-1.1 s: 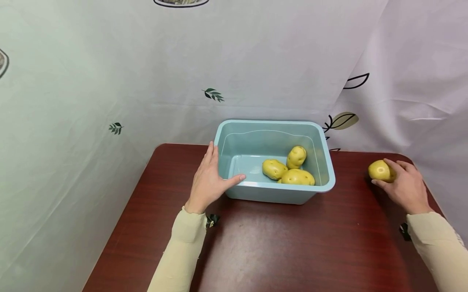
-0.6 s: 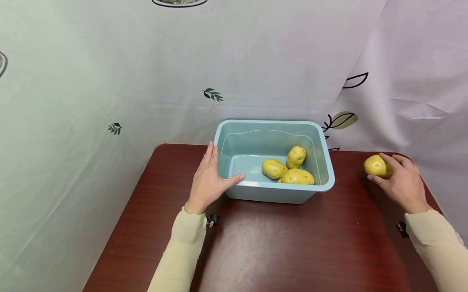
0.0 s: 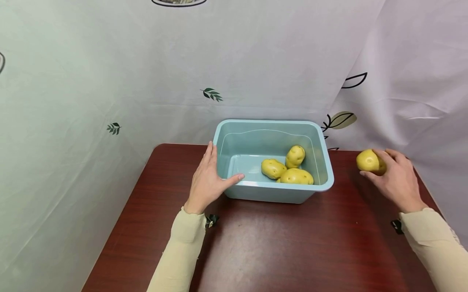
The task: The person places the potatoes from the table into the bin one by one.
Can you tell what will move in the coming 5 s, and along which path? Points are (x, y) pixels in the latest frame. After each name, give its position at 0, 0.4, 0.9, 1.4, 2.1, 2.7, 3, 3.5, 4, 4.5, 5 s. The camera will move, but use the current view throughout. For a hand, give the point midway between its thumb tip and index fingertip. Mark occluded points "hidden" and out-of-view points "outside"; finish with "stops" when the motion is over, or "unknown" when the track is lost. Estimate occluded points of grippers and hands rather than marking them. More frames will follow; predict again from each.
yellow potato: (371, 161) (365, 157) (361, 153) (358, 150) (352, 144) (343, 141) (339, 141) (332, 141) (322, 142) (314, 143) (309, 143)
right hand: (371, 163) (365, 160) (360, 156) (356, 153) (349, 148) (339, 145) (336, 144) (327, 145) (317, 146) (310, 147) (303, 148)

